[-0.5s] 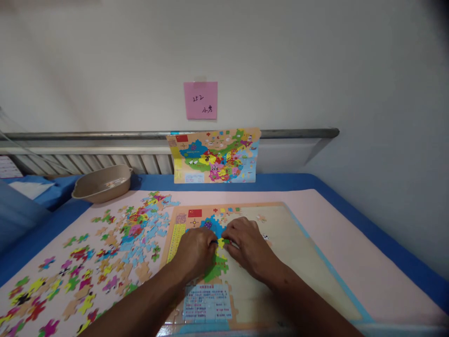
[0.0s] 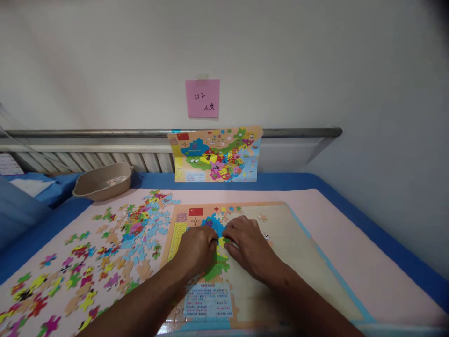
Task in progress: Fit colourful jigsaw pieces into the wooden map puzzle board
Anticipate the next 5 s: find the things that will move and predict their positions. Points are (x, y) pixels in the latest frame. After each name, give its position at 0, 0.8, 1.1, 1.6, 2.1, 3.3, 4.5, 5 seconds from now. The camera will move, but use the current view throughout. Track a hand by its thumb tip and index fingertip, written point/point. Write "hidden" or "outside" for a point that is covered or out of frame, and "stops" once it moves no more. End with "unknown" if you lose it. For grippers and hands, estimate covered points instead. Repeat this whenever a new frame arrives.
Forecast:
right hand: (227, 243)/(224, 241) (227, 243)/(226, 243) (227, 243)/(226, 243) (227, 244)/(226, 239) (231, 242)/(227, 238) (240, 241)/(235, 240) (231, 241)/(232, 238) (236, 239)/(235, 236)

